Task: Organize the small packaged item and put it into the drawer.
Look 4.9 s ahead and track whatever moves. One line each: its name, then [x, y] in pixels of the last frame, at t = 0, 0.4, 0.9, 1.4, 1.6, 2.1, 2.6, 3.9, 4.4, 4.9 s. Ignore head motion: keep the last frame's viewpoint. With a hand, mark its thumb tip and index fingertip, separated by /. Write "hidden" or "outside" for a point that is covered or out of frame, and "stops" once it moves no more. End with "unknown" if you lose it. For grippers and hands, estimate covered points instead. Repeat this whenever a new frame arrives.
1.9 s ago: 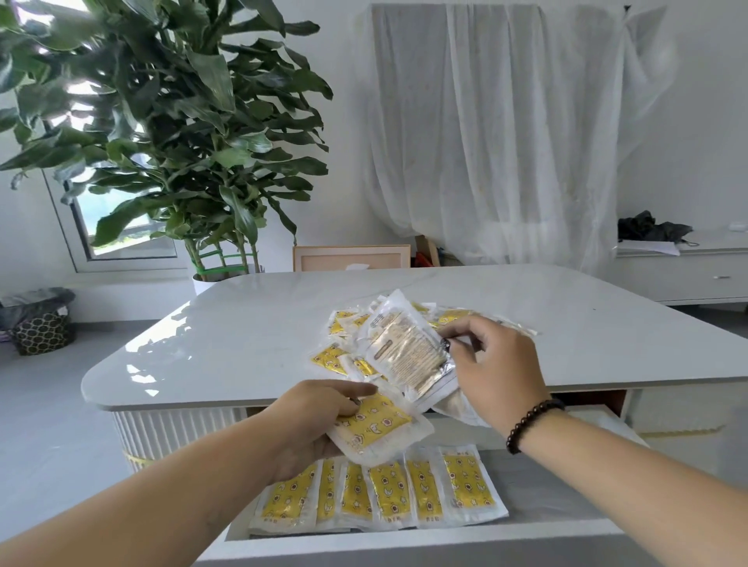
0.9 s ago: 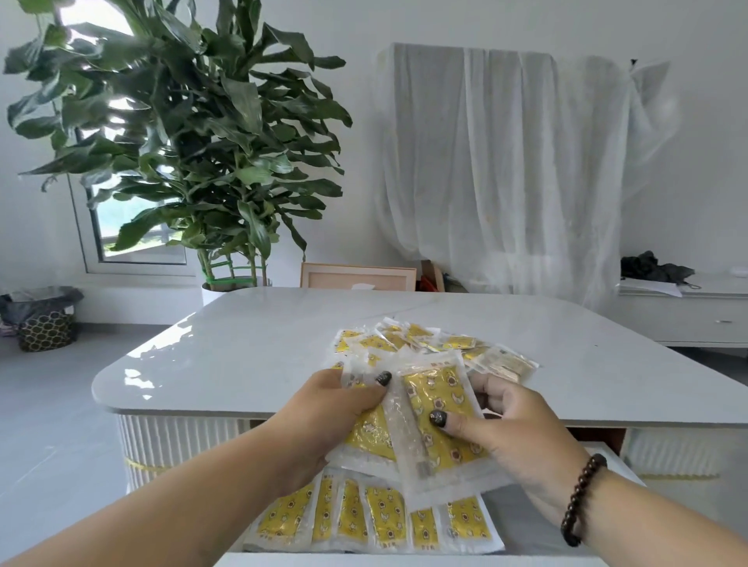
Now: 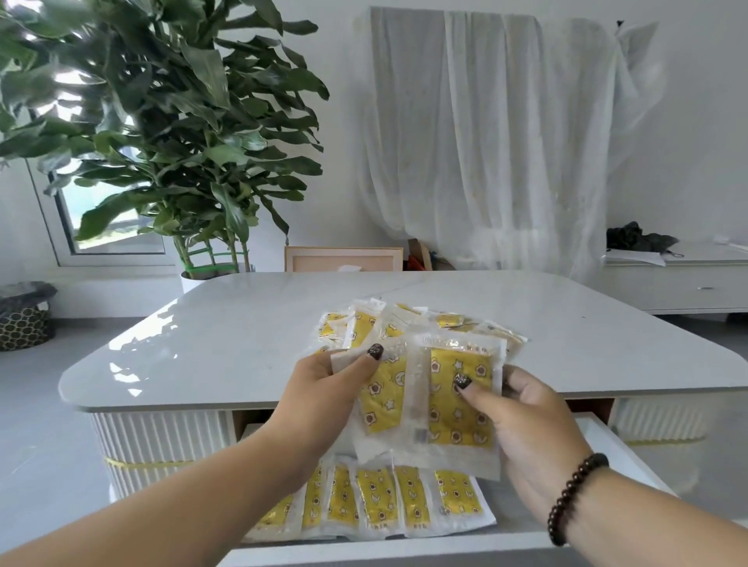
yellow patterned packet: [459, 400] [464, 386] [439, 409] [463, 399] [505, 408] [501, 460] [523, 457] hidden [559, 477] [559, 487]
small stack of yellow packets: [381, 395] [397, 443] [384, 468] [396, 458] [391, 440] [436, 453] [474, 460] [501, 486] [506, 485] [504, 481]
left hand: [389, 345]/[390, 379] [392, 412]/[399, 421] [416, 409]/[411, 418] [397, 422]/[410, 423] [382, 419]/[389, 374] [422, 439]/[417, 421] [462, 450]/[458, 447] [505, 518]/[507, 483] [503, 511]/[495, 481] [493, 502]/[494, 475]
right hand: [452, 388]/[454, 381] [465, 373]/[466, 357] [428, 393]/[452, 371] [452, 378]/[457, 372] [494, 390]/[498, 390] [494, 446]/[487, 447] [514, 440]/[520, 447] unknown

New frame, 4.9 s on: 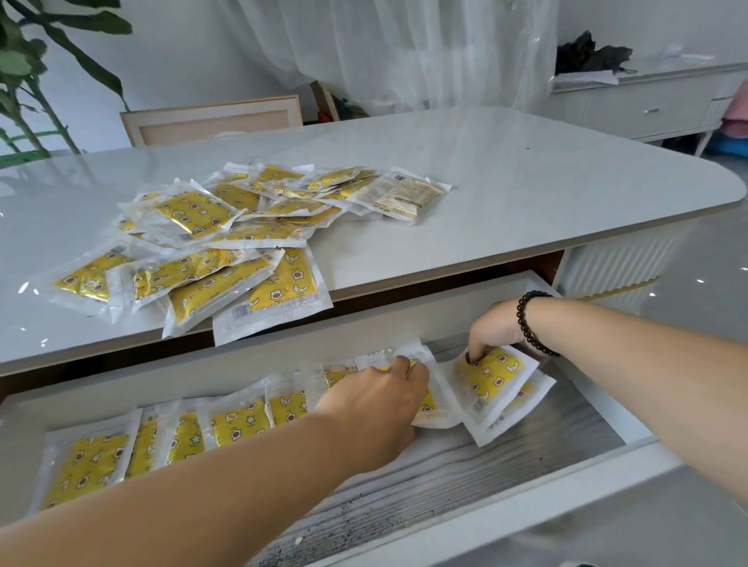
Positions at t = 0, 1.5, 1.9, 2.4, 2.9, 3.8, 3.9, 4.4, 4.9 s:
yellow patterned packet: [491, 376] [466, 373] [467, 374] [457, 416] stops
small stack of yellow packets: [418, 389] [412, 400] [407, 398] [391, 420] stops
yellow patterned packet: [181, 274] [181, 274] [181, 274] [181, 274] [181, 274] [205, 242] [199, 235] [57, 257] outside
yellow patterned packet: [275, 290] [275, 290] [275, 290] [275, 290] [254, 293] [266, 253] [261, 251] [130, 343] [26, 315]
left hand: [405, 417]/[407, 381] [428, 440]/[428, 366] [397, 425]/[400, 359] [200, 444]/[219, 377] [62, 362]/[87, 316] [66, 261]/[115, 242] [58, 248]/[100, 234] outside outside
right hand: [463, 339]/[471, 340] [441, 357]/[473, 356] [467, 348]/[485, 355] [329, 296]/[356, 305] [300, 295]/[290, 295] [306, 246]/[285, 218] [303, 241]/[282, 208] [208, 319]/[184, 273] [147, 291]/outside

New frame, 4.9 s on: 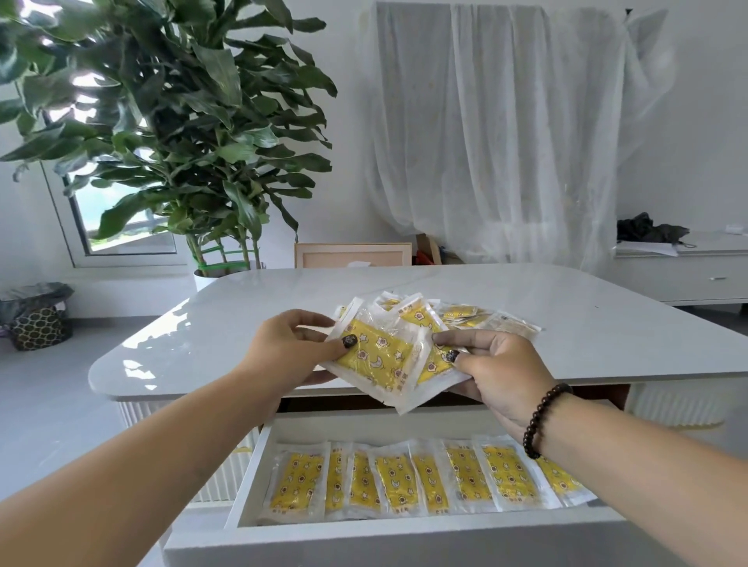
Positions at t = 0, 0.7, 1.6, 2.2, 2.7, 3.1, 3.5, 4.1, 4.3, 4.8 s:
yellow patterned packet: [376, 354] [388, 327] [415, 359] [409, 356] [404, 366] [389, 381] [357, 384] [324, 355] [324, 358] [318, 357]
yellow patterned packet: [430, 365] [419, 365] [427, 402] hidden hidden hidden hidden hidden hidden hidden
yellow patterned packet: [430, 343] [430, 343] [430, 343] [430, 343] [430, 343] [430, 343] [430, 343] [425, 340] [418, 340] [384, 284]
left hand: [351, 345]/[339, 330] [366, 360]/[368, 349] [384, 373]/[376, 371] [392, 380]/[395, 382] [401, 401]/[395, 381] [388, 394]/[378, 390] [352, 378]/[338, 379] [321, 347]/[308, 355] [321, 351]/[311, 356] [317, 349]/[272, 332]
right hand: [451, 364]/[430, 346] [424, 343]/[429, 341] [419, 371]/[442, 339] [413, 377]/[422, 350] [435, 360]/[432, 385] [393, 412]/[398, 405] [369, 428]/[369, 403] [401, 357]/[412, 330] [411, 341]/[413, 344] [418, 295]/[421, 310]

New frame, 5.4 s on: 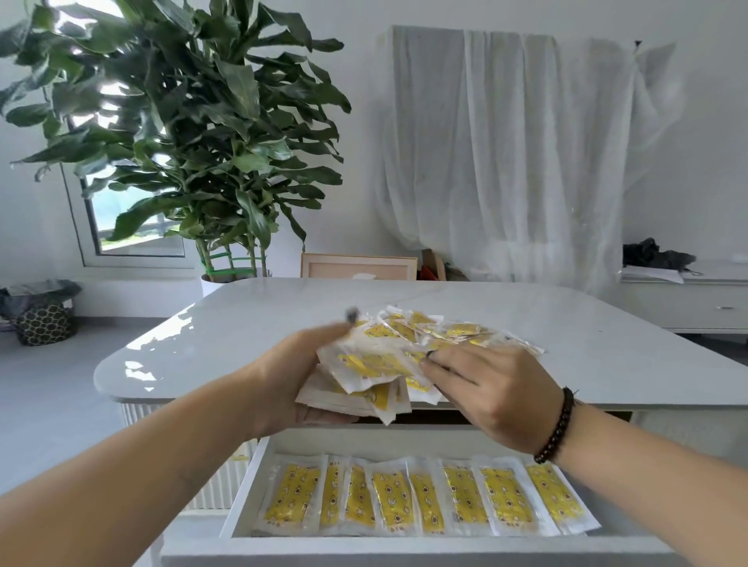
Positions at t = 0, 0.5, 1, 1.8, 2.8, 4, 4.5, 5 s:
yellow patterned packet: [356, 395] [391, 415] [387, 388] hidden [452, 430] [519, 471] [514, 462] [561, 458]
yellow patterned packet: [372, 364] [411, 388] [394, 359] hidden hidden hidden hidden hidden
yellow patterned packet: hidden [486, 344] [429, 352] [432, 416] [487, 399] [578, 485] [588, 492] [575, 491]
left hand: [357, 330]/[374, 372] [386, 392]/[378, 381] [363, 329]/[395, 347] [408, 345]/[406, 397] [476, 392]/[460, 407] [515, 466]/[520, 458] [507, 463]/[508, 432] [523, 464]/[501, 440]
right hand: [440, 370]/[427, 364] [500, 338]/[487, 333] [438, 391]/[421, 380] [446, 415]/[434, 377] [489, 421]/[499, 406] [585, 498]/[597, 496] [553, 450]/[556, 462] [567, 447]/[566, 423]

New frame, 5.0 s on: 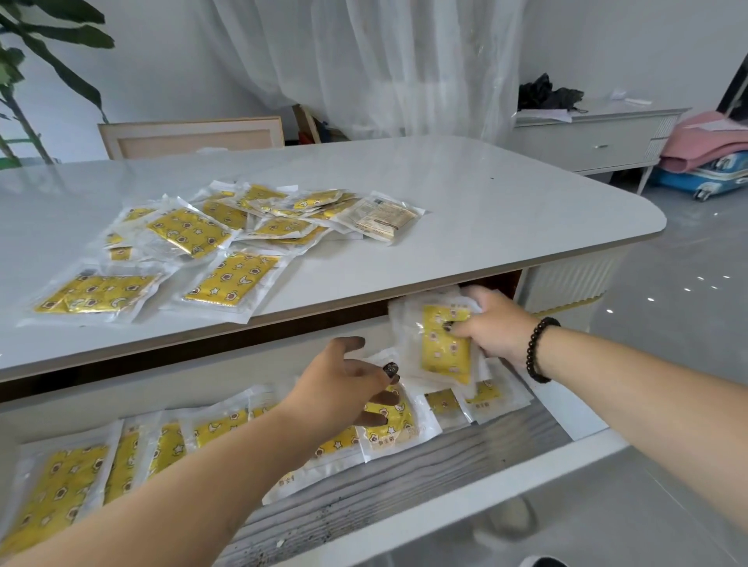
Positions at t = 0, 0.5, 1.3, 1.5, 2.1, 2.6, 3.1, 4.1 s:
yellow patterned packet: [444, 341] [491, 363] [496, 376] [497, 373] [495, 380] [511, 393] [498, 387] [487, 364]
left hand: [390, 371]/[367, 341] [383, 379]/[385, 349] [389, 387]/[407, 369] [389, 387]/[408, 369] [390, 389]/[409, 372] [390, 391]/[411, 374] [393, 393]/[414, 376] [344, 367]/[365, 349]
right hand: [450, 329]/[451, 297] [488, 337]/[479, 305] [474, 373]/[487, 365] [474, 403]/[455, 344] [507, 401]/[469, 343] [502, 366]/[483, 329] [523, 439]/[528, 416] [515, 346]/[509, 363]

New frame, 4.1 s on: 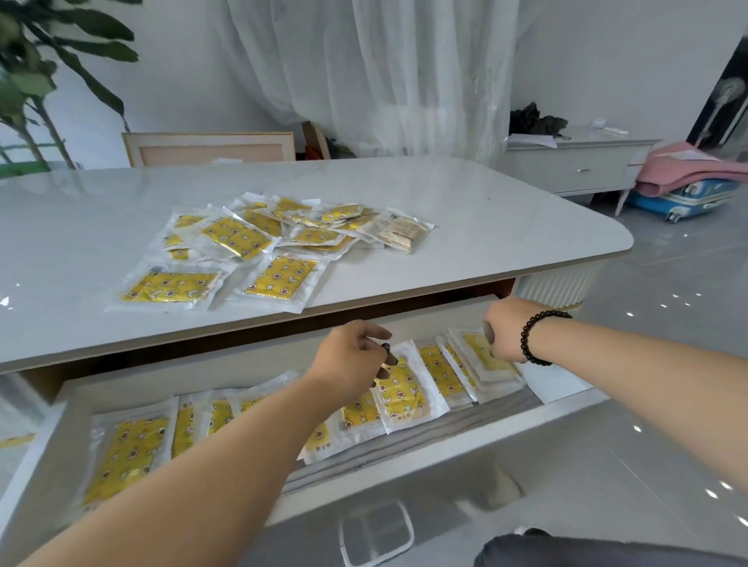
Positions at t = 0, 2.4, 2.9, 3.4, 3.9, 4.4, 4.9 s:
yellow patterned packet: [171, 286] [137, 299] [189, 283] [234, 309] [225, 329] [181, 301] [127, 278]
yellow patterned packet: [280, 277] [317, 297] [296, 259] [265, 292] [247, 315] [198, 289] [150, 268]
left hand: [374, 352]/[390, 338] [119, 312]/[102, 294] [169, 295]/[179, 276] [239, 320]/[228, 292] [216, 330]/[217, 315] [144, 298]/[160, 305] [65, 276]/[61, 234]
right hand: [511, 339]/[506, 353] [349, 292]/[345, 288] [313, 301]/[318, 252] [278, 307]/[301, 315] [269, 313]/[278, 308] [286, 315]/[268, 317] [379, 265]/[389, 248]

